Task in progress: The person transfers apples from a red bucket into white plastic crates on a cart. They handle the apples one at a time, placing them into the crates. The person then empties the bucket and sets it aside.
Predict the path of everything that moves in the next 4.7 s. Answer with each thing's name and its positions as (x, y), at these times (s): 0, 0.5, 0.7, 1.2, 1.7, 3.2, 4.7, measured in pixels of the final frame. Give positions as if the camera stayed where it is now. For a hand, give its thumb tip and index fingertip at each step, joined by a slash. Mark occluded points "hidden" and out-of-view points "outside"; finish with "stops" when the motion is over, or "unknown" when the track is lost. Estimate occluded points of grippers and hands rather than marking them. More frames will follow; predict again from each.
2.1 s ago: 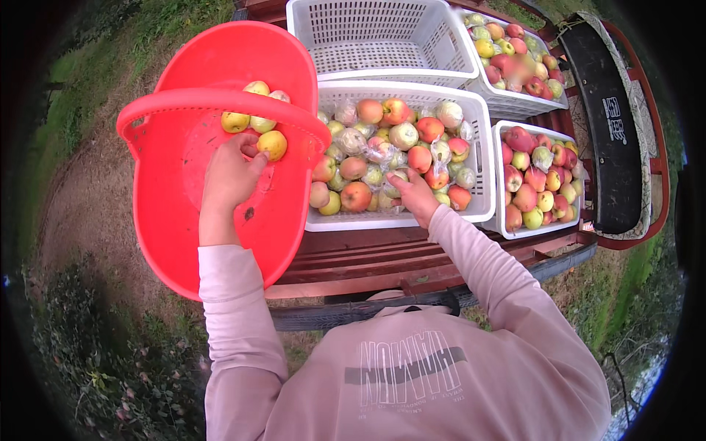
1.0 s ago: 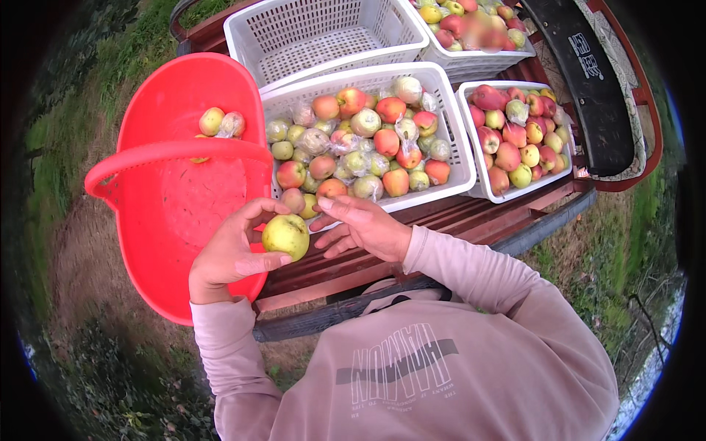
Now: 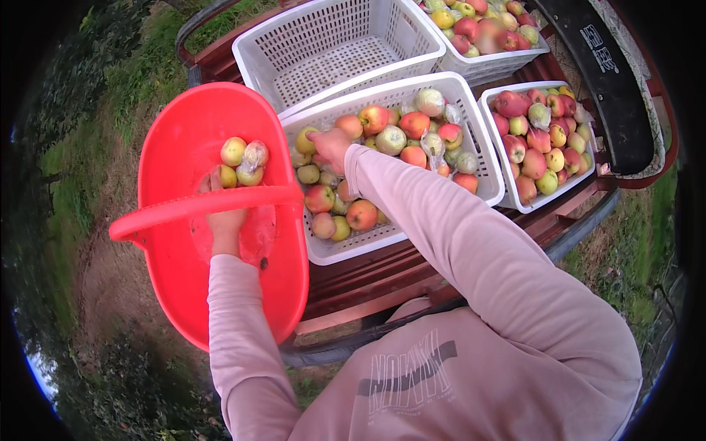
yellow apple: (226, 176) (238, 201) (244, 212) (371, 255) (376, 202) (317, 164) (317, 164)
plastic-wrapped pinkish apple: (256, 153) (256, 153) (256, 153) (256, 153) (262, 156) (349, 231) (366, 142)
plastic-wrapped green apple: (249, 173) (249, 173) (249, 173) (249, 173) (249, 173) (249, 173) (253, 207)
pale yellow apple: (234, 151) (234, 151) (234, 151) (234, 151) (234, 151) (234, 151) (229, 215)
left hand: (244, 186)/(218, 166) (245, 197)/(222, 185) (251, 217)/(233, 204) (298, 268)/(292, 241) (266, 169)/(255, 141) (303, 278)/(299, 248) (227, 202)/(222, 196)
right hand: (305, 133)/(313, 141) (355, 224)/(356, 225) (355, 215)/(355, 216) (350, 228)/(347, 239) (368, 178)/(364, 189) (337, 229)/(334, 221) (354, 195)/(351, 174)

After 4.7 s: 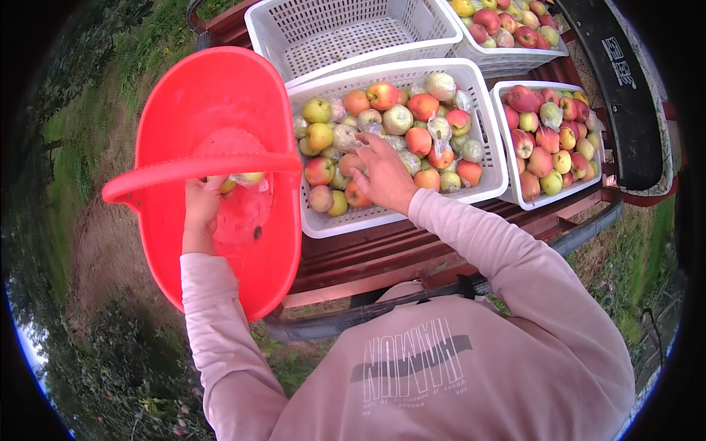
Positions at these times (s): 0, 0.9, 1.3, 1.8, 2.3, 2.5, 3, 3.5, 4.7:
red plastic bucket: (217, 182) (217, 182) (217, 182) (217, 182) (217, 182) (217, 182) (221, 195) (227, 175) (93, 315)
plastic-wrapped green apple: (249, 176) (378, 174) (348, 185) (338, 184) (338, 184) (338, 184) (338, 184) (338, 184) hidden
pale yellow apple: (224, 183) (289, 231) (288, 239) (300, 239) (358, 222) (377, 188) (378, 195) (378, 195) hidden
left hand: (223, 171)/(219, 165) (305, 249)/(295, 215) (304, 259)/(289, 223) (318, 255)/(301, 220) (374, 247)/(349, 204) (364, 272)/(347, 241) (231, 309)/(211, 307) (238, 287)/(233, 269) (170, 357)/(156, 349)
right hand: (352, 171)/(352, 150) (364, 173)/(369, 163) (345, 202)/(358, 175) (360, 194)/(356, 178) (359, 214)/(348, 201) (378, 205)/(373, 176) (399, 196)/(397, 177) (403, 219)/(402, 208) (272, 289)/(267, 266)

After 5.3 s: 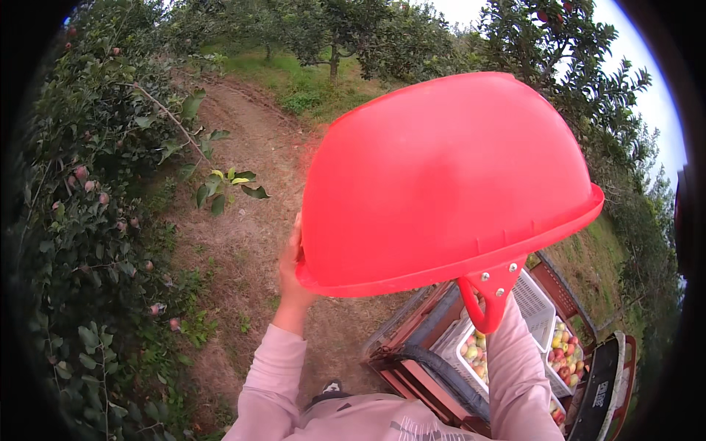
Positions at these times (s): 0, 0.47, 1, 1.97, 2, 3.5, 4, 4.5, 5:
red plastic bucket: (447, 187) (435, 212) (437, 237) (340, 217) (339, 217) (441, 305) (453, 315) (460, 313) (462, 321)
left hand: (324, 249)/(304, 218) (316, 232)/(302, 194) (284, 244)/(277, 197) (296, 268)/(314, 266) (296, 269)/(313, 266) (382, 287)/(389, 276) (404, 279)/(405, 256) (468, 313)/(462, 314) (468, 353)/(462, 345)
right hand: (466, 232)/(454, 237) (442, 246)/(436, 247) (434, 253)/(431, 252) (436, 251)/(430, 248) (433, 253)/(427, 251) (461, 323)/(473, 316) (464, 332)/(459, 339) (444, 349)/(447, 347) (444, 371)/(458, 365)

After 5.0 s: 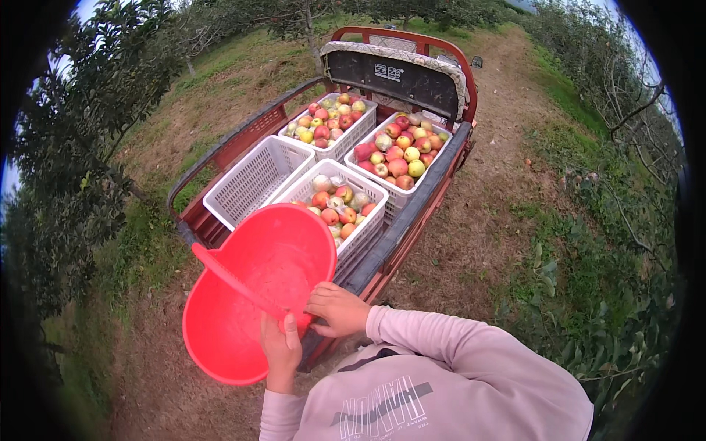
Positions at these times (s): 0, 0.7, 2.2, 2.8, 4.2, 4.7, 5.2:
left hand: (289, 316)/(282, 314) (328, 343)/(307, 331) (331, 341)/(313, 328) (331, 340)/(312, 327) (325, 347)/(305, 329) (322, 348)/(301, 335) (323, 347)/(302, 334)
right hand: (315, 327)/(307, 311) (326, 322)/(319, 306) (321, 324)/(325, 303) (321, 324)/(323, 304) (316, 329)/(316, 307) stops

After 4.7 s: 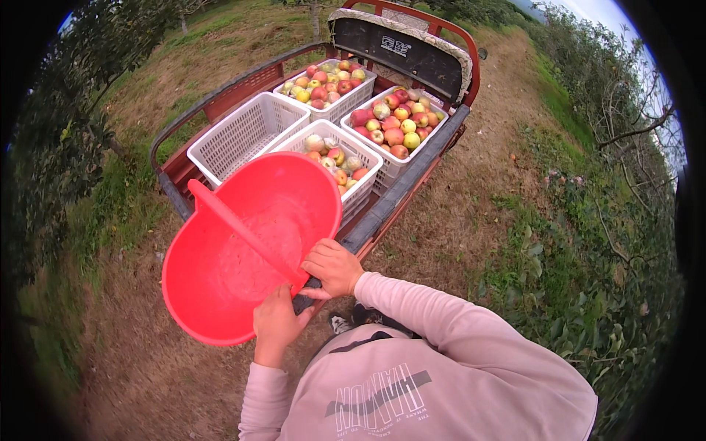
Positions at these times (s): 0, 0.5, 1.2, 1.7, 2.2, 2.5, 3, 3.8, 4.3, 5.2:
red plastic bucket: (253, 247) (253, 246) (251, 246) (252, 247) (252, 246) (252, 247) (252, 246) (251, 246) (253, 244) (183, 168)
left hand: (310, 309)/(288, 294) (311, 309)/(289, 293) (312, 309)/(291, 290) (313, 308)/(292, 290) (312, 310)/(290, 289) (312, 309)/(289, 292) (312, 309)/(289, 292) (312, 309)/(289, 293) (306, 308)/(289, 283) (161, 148)/(165, 157)
right hand: (303, 291)/(307, 265) (305, 290)/(307, 264) (305, 290)/(309, 265) (307, 289)/(309, 264) (305, 290)/(308, 265) (305, 290)/(308, 264) (305, 290)/(307, 264) (305, 291)/(307, 265) (305, 289)/(308, 264) (338, 225)/(346, 222)

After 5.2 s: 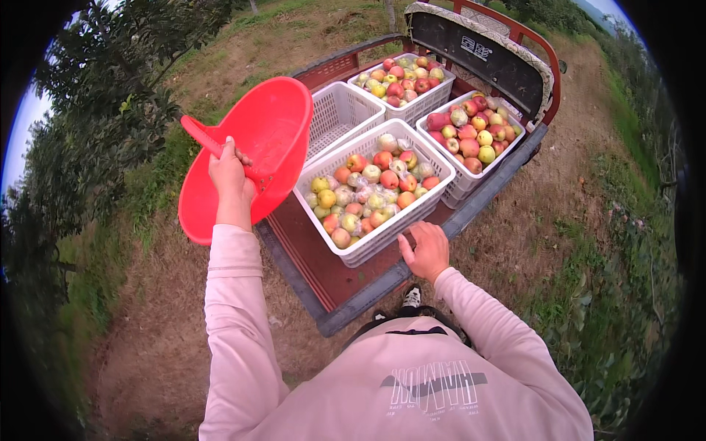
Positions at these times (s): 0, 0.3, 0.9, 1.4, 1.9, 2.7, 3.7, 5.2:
left hand: (224, 137)/(228, 147) (217, 132)/(221, 140) (262, 130)/(262, 139) (291, 187)/(282, 185) (388, 272)/(391, 264) (396, 247)/(389, 257) (413, 247)/(407, 253) (368, 260)/(364, 274)
right hand: (401, 238)/(409, 236) (404, 244)/(411, 244) (408, 249)/(414, 250) (407, 245)/(413, 246) (403, 246)/(408, 247) (472, 182)/(478, 181) (478, 183)/(485, 184) (478, 161)/(477, 156)

